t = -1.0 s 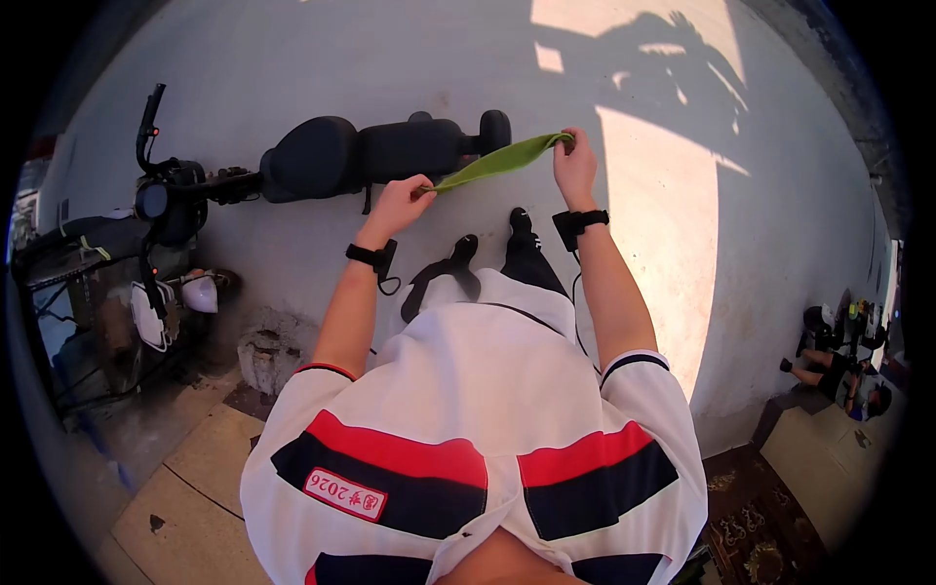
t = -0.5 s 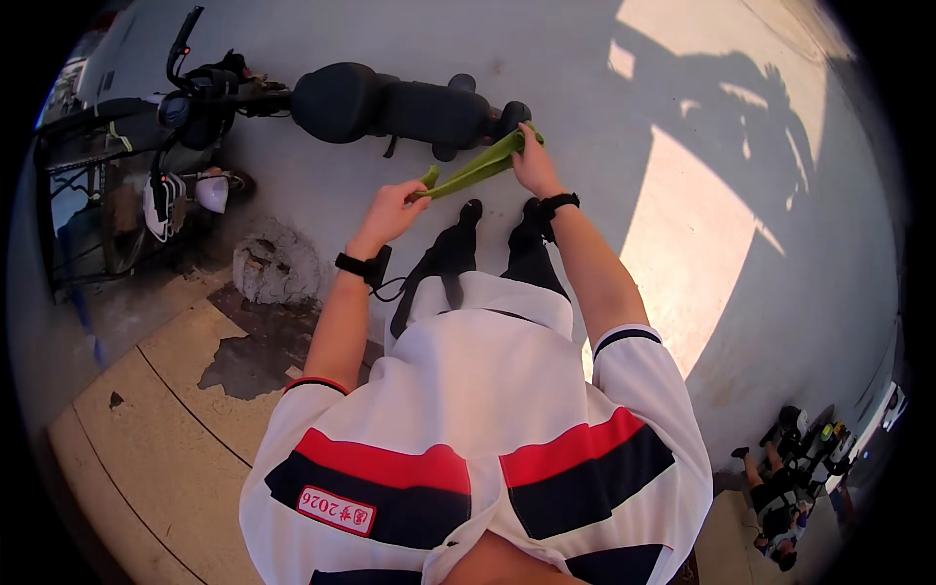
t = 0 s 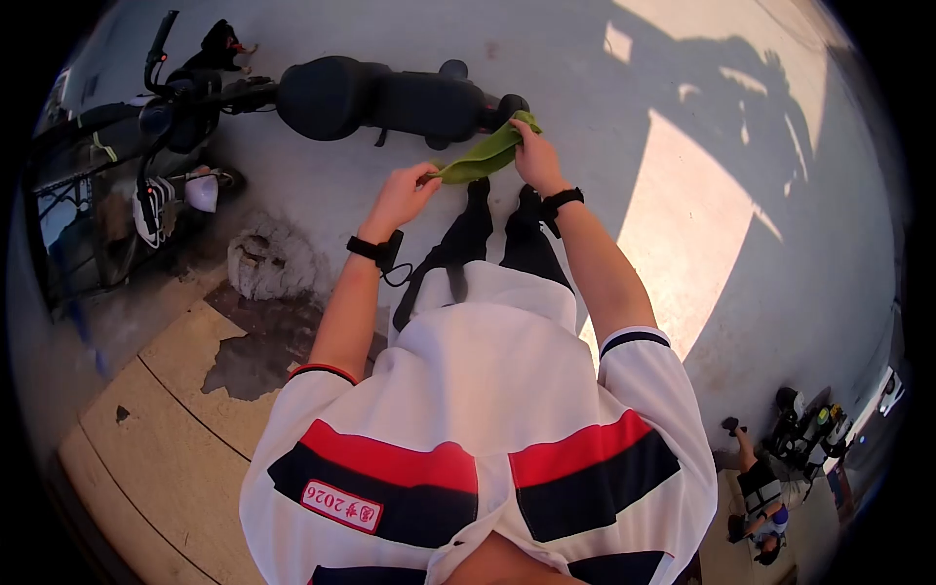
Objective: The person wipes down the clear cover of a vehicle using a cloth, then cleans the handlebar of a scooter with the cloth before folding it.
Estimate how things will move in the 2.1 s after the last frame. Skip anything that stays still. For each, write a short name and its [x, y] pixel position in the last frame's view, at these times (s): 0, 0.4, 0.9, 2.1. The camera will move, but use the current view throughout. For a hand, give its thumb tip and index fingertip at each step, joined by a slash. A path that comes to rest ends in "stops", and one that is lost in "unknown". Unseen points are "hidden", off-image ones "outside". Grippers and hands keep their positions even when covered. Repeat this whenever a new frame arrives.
green cloth: [483, 156] [488, 149] [526, 167] [542, 176]
left hand: [437, 183]/[436, 175] [456, 154]/[458, 143] [504, 138]/[518, 116] [508, 162]/[524, 154]
right hand: [519, 146]/[513, 121] [520, 170]/[515, 153] [568, 196]/[568, 190] [597, 204]/[595, 198]

